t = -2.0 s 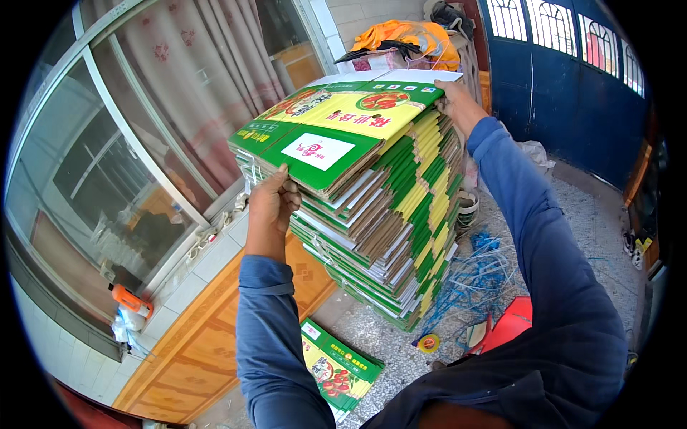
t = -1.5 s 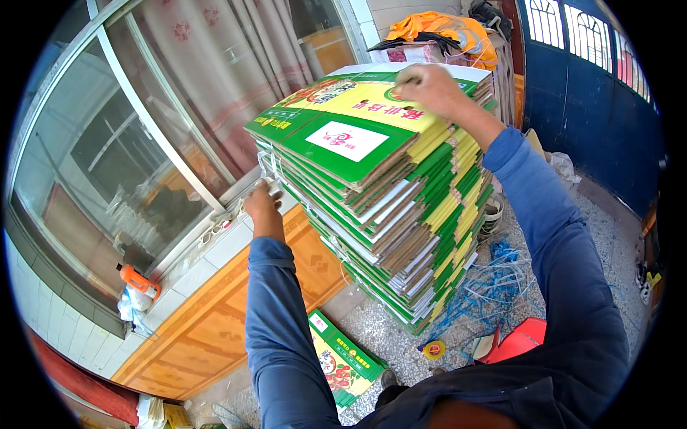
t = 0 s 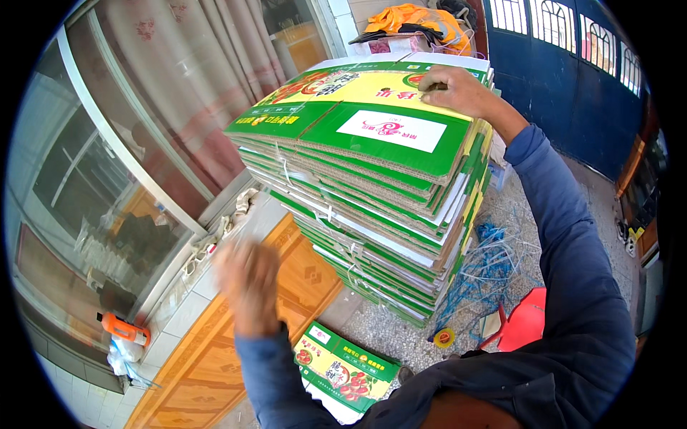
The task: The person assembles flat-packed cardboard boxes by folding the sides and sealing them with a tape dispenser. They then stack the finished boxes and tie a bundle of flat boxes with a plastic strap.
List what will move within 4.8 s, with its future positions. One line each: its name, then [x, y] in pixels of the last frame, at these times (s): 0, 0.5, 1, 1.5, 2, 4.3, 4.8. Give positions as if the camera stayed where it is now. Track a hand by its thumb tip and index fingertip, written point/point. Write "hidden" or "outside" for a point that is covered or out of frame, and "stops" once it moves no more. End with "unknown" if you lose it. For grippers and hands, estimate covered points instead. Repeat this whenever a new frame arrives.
white plastic strap: [281, 172] [280, 217] [287, 207] [287, 197] [244, 165] hidden hidden
left hand: [246, 240]/[245, 264] [270, 276]/[268, 281] [225, 145]/[229, 150] [196, 101]/[203, 106] [274, 170]/[281, 185] [482, 305]/[485, 295] [315, 182]/[322, 195]
right hand: [427, 97]/[427, 89] [428, 97]/[429, 91] [426, 101]/[428, 94] [425, 102]/[426, 95] [423, 101]/[424, 94] [490, 297]/[491, 296] [469, 58]/[464, 59]

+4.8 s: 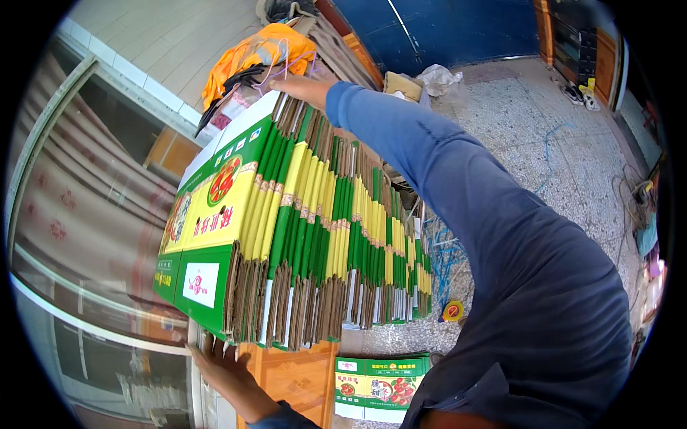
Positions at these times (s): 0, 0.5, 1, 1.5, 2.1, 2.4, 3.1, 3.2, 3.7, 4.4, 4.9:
bundle of flat green fruit boxes: [215, 220] [215, 240] [239, 329] [294, 364] [336, 425] [367, 414] stops
bundle of flat green fruit boxes: hidden [241, 239] [241, 239] [241, 239] [241, 239] [241, 239] [241, 239] [238, 231] [244, 228] [243, 265] [242, 269]
white plastic strap: hidden hidden hidden hidden hidden hidden [202, 254] [202, 254] [202, 254] [202, 254] [264, 175]
left hand: [186, 343]/[209, 331] [176, 347]/[185, 330] outside [232, 422]/[237, 407] outside outside [225, 350]/[235, 339] [225, 337]/[235, 323] [254, 333]/[241, 321] [191, 392]/[196, 381] [205, 379]/[200, 371]
right hand: [269, 92]/[273, 90] [277, 114]/[298, 111] [330, 216]/[325, 211] [302, 356]/[260, 315] [354, 389]/[344, 375] [401, 405]/[386, 398] [266, 186]/[270, 165] [270, 163]/[278, 143] [286, 110]/[303, 103] [294, 297]/[304, 291] [256, 173]/[261, 173]

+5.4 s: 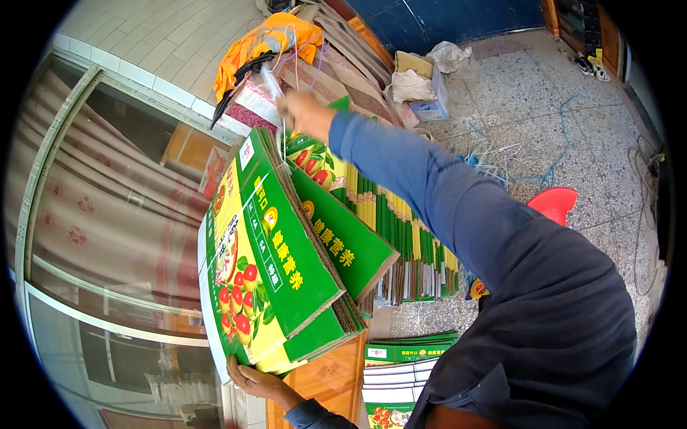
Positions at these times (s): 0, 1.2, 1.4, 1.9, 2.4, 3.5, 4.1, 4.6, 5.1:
bundle of flat green fruit boxes: [268, 247] [278, 249] [276, 247] [273, 246] [274, 251] [300, 271] [332, 297] [379, 346] [378, 415]
white plastic strap: [281, 123] [348, 85] [363, 77] [390, 168] [499, 72] [530, 260] stops
left hand: [238, 368]/[233, 357] [238, 370]/[231, 358] [237, 369]/[231, 358] [236, 368]/[230, 357] [234, 368]/[228, 358] [217, 358]/[226, 349] [238, 371]/[246, 359] outside/[349, 421] outside

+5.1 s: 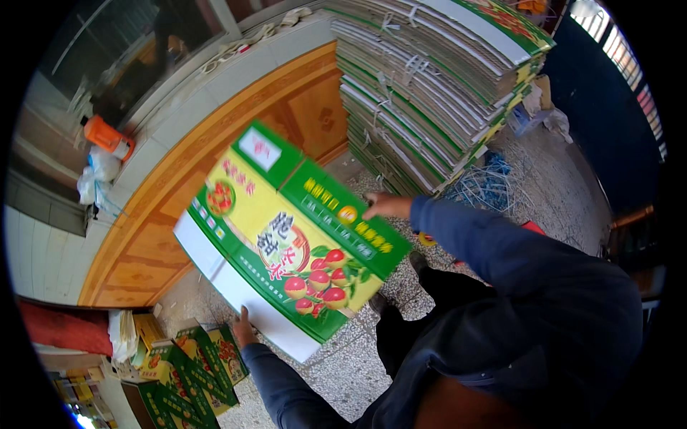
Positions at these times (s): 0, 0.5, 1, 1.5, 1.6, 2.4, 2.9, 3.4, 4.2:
bundle of flat green fruit boxes: [483, 30] [483, 30] [483, 30] [483, 30] [440, 24] [438, 29] [405, 25] [442, 19] [455, 17]
white plastic strap: hidden outside outside outside outside outside [498, 8] [464, 5] [470, 6]
left hand: [240, 308]/[244, 311] [269, 198]/[277, 197] [397, 19]/[395, 28] [373, 21]/[381, 29] [377, 25]/[385, 33] [392, 41]/[380, 40] [269, 20]/[269, 31] [365, 9]/[345, 0] [397, 22]/[392, 17]
right hand: [367, 214]/[365, 199] [516, 87]/[519, 76] [517, 30]/[521, 30] [524, 26]/[533, 33] [524, 28]/[532, 36] [540, 47]/[546, 58] [523, 51]/[521, 53] [497, 41]/[497, 41] [500, 40]/[506, 49]

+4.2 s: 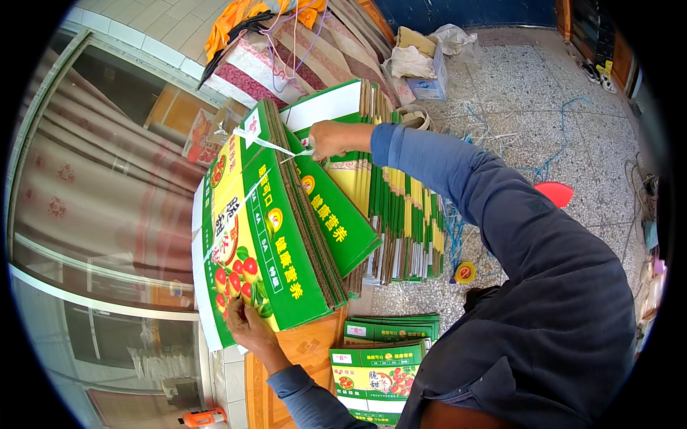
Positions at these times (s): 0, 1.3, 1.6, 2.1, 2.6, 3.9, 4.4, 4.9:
bundle of flat green fruit boxes: [263, 225] [261, 226] [264, 230] [259, 240] [261, 228] [276, 217] stops
white plastic strap: [268, 145] [246, 69] [311, 112] [237, 236] [227, 255] [299, 372] outside [507, 191]
left hand: [246, 308]/[241, 301] [254, 309]/[247, 302] [255, 305]/[248, 299] [235, 313]/[225, 317] [217, 322]/[209, 328] outside outside [276, 397]/[284, 396]
right hand: [314, 160]/[327, 156] outside [223, 86]/[225, 74] [265, 221]/[265, 213] [256, 252]/[259, 238] [296, 381]/[276, 378] outside [496, 107]/[499, 103]

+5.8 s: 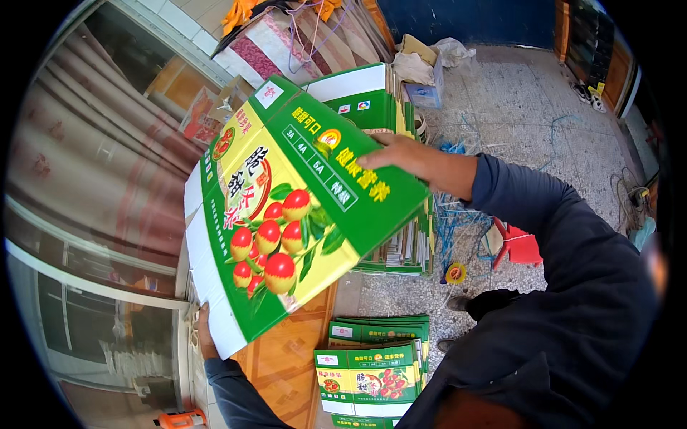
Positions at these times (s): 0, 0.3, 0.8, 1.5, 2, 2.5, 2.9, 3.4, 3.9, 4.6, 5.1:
bundle of flat green fruit boxes: [284, 204] [323, 223] [371, 241] [382, 330] [382, 370] stops
small red plastic chair: [520, 245] [520, 245] [520, 245] [520, 245] [520, 245] [520, 245] [514, 229] [510, 217] [528, 280] [523, 311] [523, 311]
left hand: [204, 302]/[216, 300] [233, 340]/[243, 329] [258, 341]/[268, 327] outside [413, 422]/[416, 423] [509, 399]/[509, 395] [495, 377]/[498, 372] [519, 359]/[521, 357] [502, 360]/[504, 357] [506, 371]/[505, 370] [498, 367]/[496, 369]
right hand: [368, 162]/[360, 153] [406, 129]/[396, 136] [416, 128]/[405, 141] [347, 321]/[334, 308] [440, 336]/[432, 332] [482, 263]/[481, 260] [506, 236]/[506, 234] [523, 251]/[519, 253] [506, 238]/[503, 239] [420, 334]/[416, 335] [416, 377]/[412, 378]

